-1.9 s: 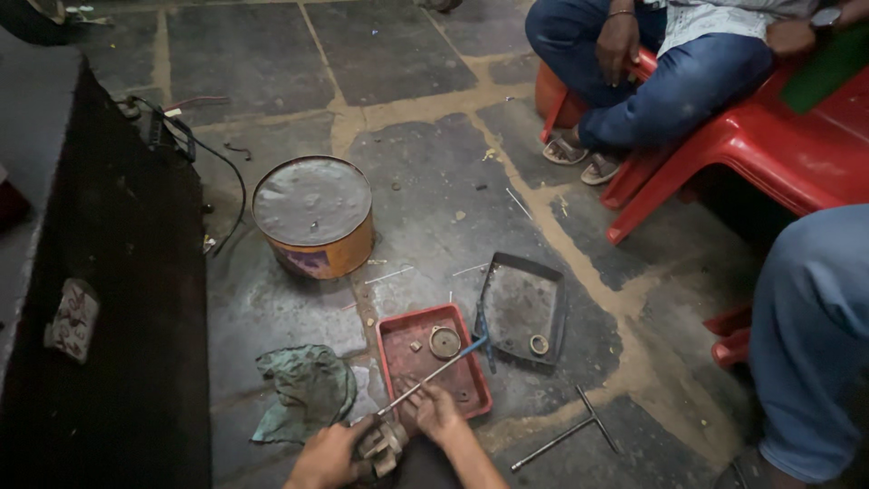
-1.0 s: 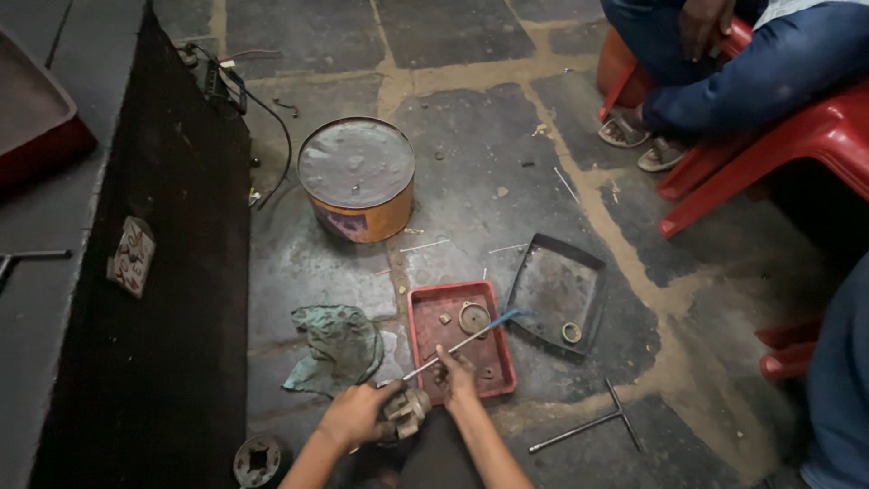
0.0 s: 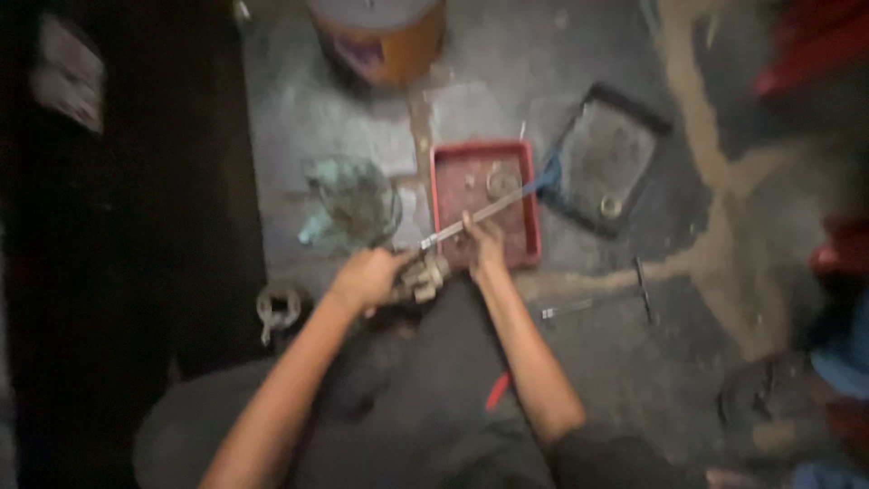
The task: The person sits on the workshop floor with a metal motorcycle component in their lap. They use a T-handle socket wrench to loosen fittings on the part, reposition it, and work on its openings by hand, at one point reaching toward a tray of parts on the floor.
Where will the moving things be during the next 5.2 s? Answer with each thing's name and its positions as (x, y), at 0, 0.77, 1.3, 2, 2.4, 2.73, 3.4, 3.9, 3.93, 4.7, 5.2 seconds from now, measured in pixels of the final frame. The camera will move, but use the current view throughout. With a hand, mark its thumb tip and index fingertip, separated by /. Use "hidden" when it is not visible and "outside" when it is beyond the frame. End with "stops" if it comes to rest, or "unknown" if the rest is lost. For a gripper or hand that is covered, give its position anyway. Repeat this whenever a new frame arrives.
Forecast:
blue-handled T socket wrench: (492, 209) (499, 215) (507, 214) (477, 213) (444, 219) (456, 227) (460, 233) (554, 283) (554, 282) (521, 288) (521, 288)
left hand: (411, 291)/(417, 249) (404, 306)/(415, 239) (399, 314)/(413, 240) (404, 313)/(406, 241) (379, 242)/(371, 255) (399, 290)/(403, 274) (426, 322)/(403, 282) (422, 318)/(400, 275) (422, 319)/(400, 275) (428, 318)/(405, 272) (420, 325)/(400, 273)
right hand: (462, 210)/(467, 216) (463, 224)/(459, 222) (476, 230)/(477, 229) (450, 271)/(449, 271) (437, 285)/(441, 276) (445, 279)/(463, 273) (448, 293)/(474, 289) (556, 315)/(566, 314) (556, 316)/(567, 315) (480, 291)/(489, 273) (410, 306)/(432, 272)

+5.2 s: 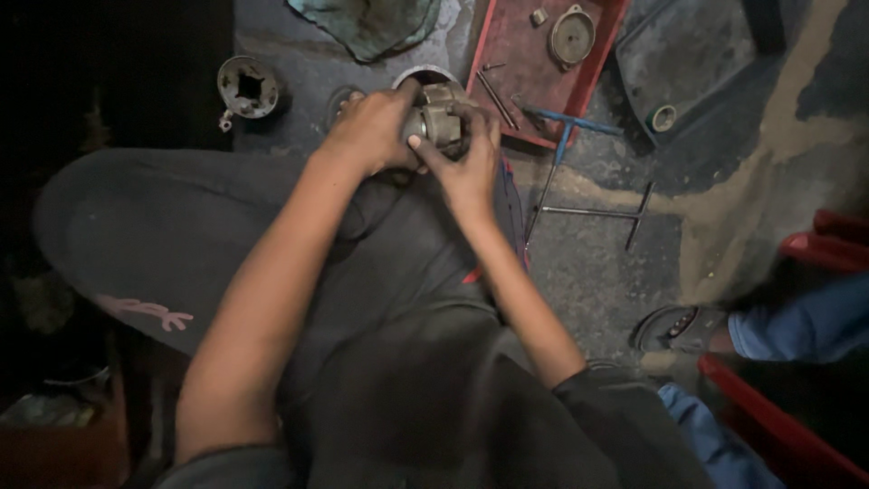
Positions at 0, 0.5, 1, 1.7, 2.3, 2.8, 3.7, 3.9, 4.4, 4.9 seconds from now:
starter motor housing with armature: (443, 117) (438, 123) (432, 137) (433, 141) (428, 142) (430, 137) (437, 122) (435, 122) stops
cylindrical metal solenoid: (410, 129) (395, 137) (383, 141) (394, 148) (396, 152) (400, 150) (400, 147) (400, 150) (389, 153) (394, 145)
left hand: (418, 168)/(412, 96) (387, 181)/(404, 112) (375, 187)/(397, 120) (404, 185)/(400, 97) (423, 180)/(401, 98) (418, 187)/(408, 100) (398, 182)/(405, 116) (398, 183)/(404, 118) (395, 184)/(397, 115) (395, 171)/(398, 106)
right hand: (415, 142)/(455, 110) (401, 152)/(445, 122) (395, 160)/(438, 126) (415, 159)/(442, 129) (434, 132)/(440, 132) (435, 129)/(446, 132) (435, 119)/(448, 123) (434, 118)/(447, 121) (432, 113)/(444, 115) (433, 116)/(454, 100)

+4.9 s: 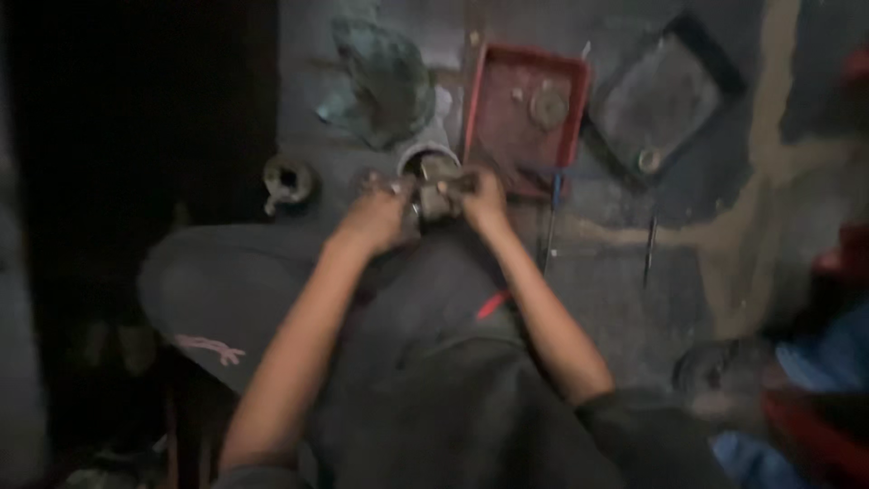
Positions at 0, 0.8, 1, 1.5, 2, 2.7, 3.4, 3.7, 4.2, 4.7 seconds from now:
starter motor housing with armature: (440, 186) (443, 151) (424, 161) (423, 171) (421, 170) (426, 172) (439, 168) (431, 169) (444, 162) (442, 158)
cylindrical metal solenoid: (409, 213) hidden hidden hidden hidden (413, 182) (415, 185) (417, 186) (437, 192) (439, 184)
left hand: (411, 236)/(410, 181) (424, 158)/(421, 117) (418, 175)/(417, 135) (418, 180)/(414, 156) (404, 194)/(405, 158) (427, 207)/(412, 149) (412, 195)/(388, 134) (431, 215)/(419, 159) (456, 209)/(433, 156) (468, 186)/(419, 140)
right hand: (440, 186)/(457, 171) (483, 100)/(484, 101) (441, 111)/(440, 110) (430, 132)/(441, 108) (429, 130)/(433, 139) (420, 138)/(427, 133) (434, 120)/(437, 113) (430, 115)/(432, 118) (460, 93)/(465, 82) (448, 97)/(447, 97)

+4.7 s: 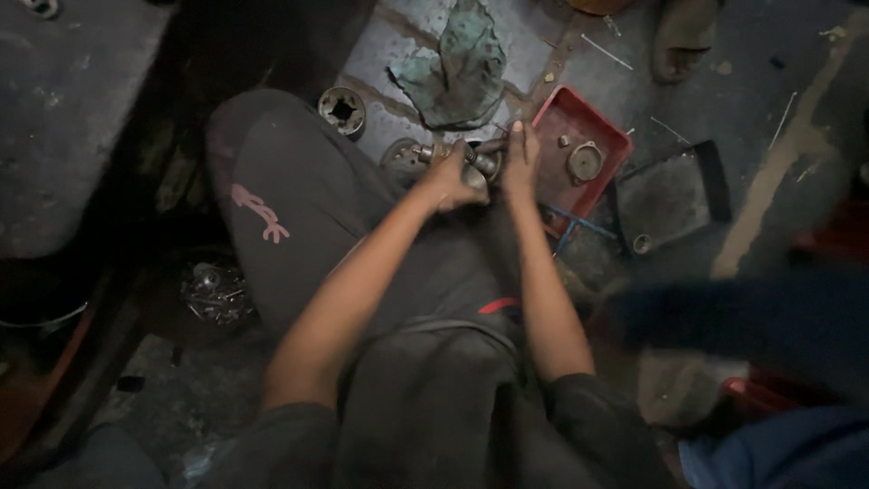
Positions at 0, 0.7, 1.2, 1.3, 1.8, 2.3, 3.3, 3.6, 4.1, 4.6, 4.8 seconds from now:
starter motor housing with armature: (485, 162) (499, 164) (490, 163) (489, 165) (493, 164) (495, 169) (491, 169) (489, 172) (481, 168) (463, 166) (473, 163)
cylindrical metal solenoid: (470, 183) (474, 188) (472, 203) (475, 207) (471, 199) (464, 200) (470, 194) (466, 191) (437, 164) (434, 185) (442, 176)
left hand: (497, 196)/(469, 137) (496, 163)/(477, 149) (490, 161)/(482, 166) (488, 162)/(481, 169) (492, 177)/(472, 151) (496, 173)/(479, 151) (487, 150)/(483, 148) (476, 141)/(470, 141) (436, 112)/(430, 127) (453, 139)/(441, 151) (462, 144)/(452, 139)
right hand: (520, 110)/(512, 111) (534, 117)/(525, 117) (530, 126)/(528, 122) (529, 126)/(520, 124) (527, 122)/(510, 138) (541, 133)/(519, 144) (562, 129)/(544, 137) (561, 131)/(543, 138) (519, 136)/(523, 140) (488, 135)/(510, 129) (517, 123)/(510, 135)

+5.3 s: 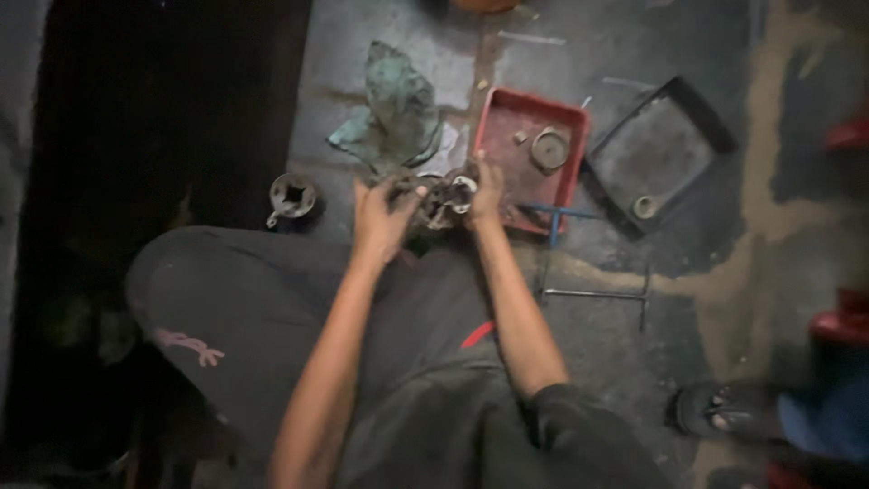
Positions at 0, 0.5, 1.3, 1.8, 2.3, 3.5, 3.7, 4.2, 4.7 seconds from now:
cylindrical metal solenoid: hidden hidden (401, 262) (394, 258) (470, 296) (509, 347) (517, 345) (496, 372) (464, 362)
solenoid plunger with spring: hidden hidden (386, 220) (361, 217) (340, 320) hidden hidden hidden hidden
small metal screw: hidden hidden hidden hidden hidden (571, 309) (572, 305) (525, 326) (409, 338)
left hand: (424, 193)/(404, 178) (436, 226)/(415, 198) (388, 225)/(390, 205) (369, 222)/(389, 202) (330, 361)/(358, 305) (438, 362)/(435, 335) (434, 352)/(440, 336) (456, 371)/(461, 330) (417, 351)/(398, 337)
right hand: (485, 146)/(471, 154) (473, 153)/(460, 171) (462, 188)/(479, 176) (455, 210)/(483, 194) (451, 347)/(504, 307) (544, 382)/(555, 314) (550, 374)/(552, 312) (503, 391)/(518, 329) (472, 383)/(478, 294)

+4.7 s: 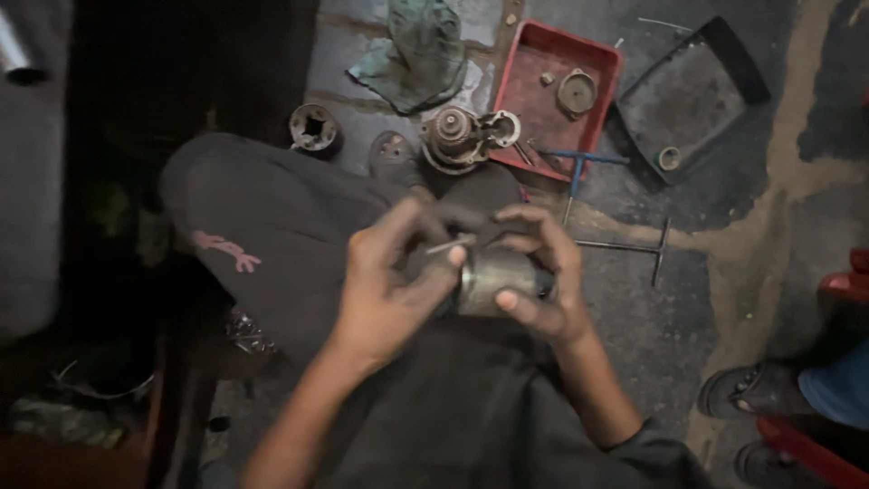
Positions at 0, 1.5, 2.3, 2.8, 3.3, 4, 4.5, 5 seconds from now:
cylindrical metal solenoid: (494, 281) (550, 271) (550, 275) (560, 275) (552, 282) (561, 288) (557, 283) (566, 284)
small metal screw: (449, 246) hidden (514, 301) (514, 307) (514, 314) (524, 320) (515, 311) (520, 311)
left hand: (456, 259)/(439, 244) (524, 355)/(531, 326) (496, 309)/(492, 286) (495, 319)/(510, 296) (507, 331)/(500, 303) (504, 323)/(499, 286) (509, 334)/(507, 277) (489, 313)/(496, 268)
right hand: (504, 298)/(510, 218) (582, 293)/(581, 231) (584, 293)/(575, 229) (592, 295)/(591, 231) (578, 304)/(589, 232) (588, 312)/(599, 232) (584, 310)/(601, 235) (596, 309)/(609, 232)

